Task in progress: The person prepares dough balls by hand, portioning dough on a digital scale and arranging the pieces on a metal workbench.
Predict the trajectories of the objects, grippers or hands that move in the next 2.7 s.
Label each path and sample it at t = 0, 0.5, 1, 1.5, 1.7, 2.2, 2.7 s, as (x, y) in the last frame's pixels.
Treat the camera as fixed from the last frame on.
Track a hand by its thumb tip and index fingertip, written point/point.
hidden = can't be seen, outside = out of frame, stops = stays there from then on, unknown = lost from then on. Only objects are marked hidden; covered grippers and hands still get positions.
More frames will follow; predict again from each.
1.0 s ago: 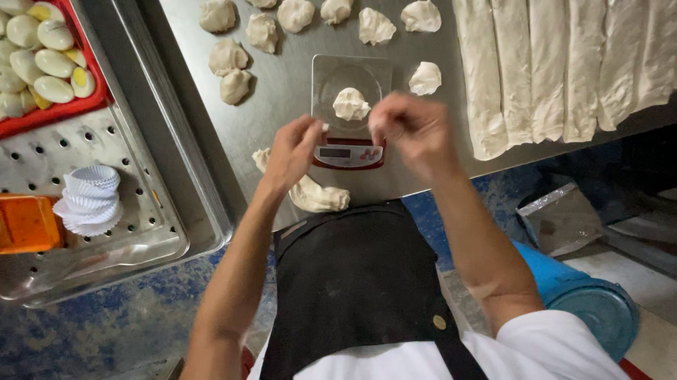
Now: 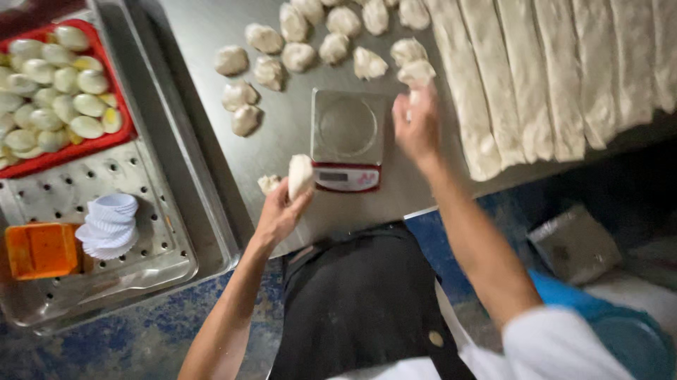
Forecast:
short dough strip: (295, 177) (280, 178) (283, 187) (296, 199) (291, 203) stops
dough ball: hidden hidden (301, 319) (354, 126) stops
left hand: (310, 189)/(308, 176) (323, 186)/(296, 151) (315, 172)/(310, 179) (314, 214)/(289, 190) (330, 201)/(323, 186) (334, 213)/(327, 193) (330, 207)/(327, 198)
right hand: (385, 99)/(390, 94) (306, 147)/(310, 153) (304, 254)/(296, 228) (360, 186)/(356, 180) (346, 197)/(344, 185) (336, 206)/(337, 202) (333, 174)/(334, 166)

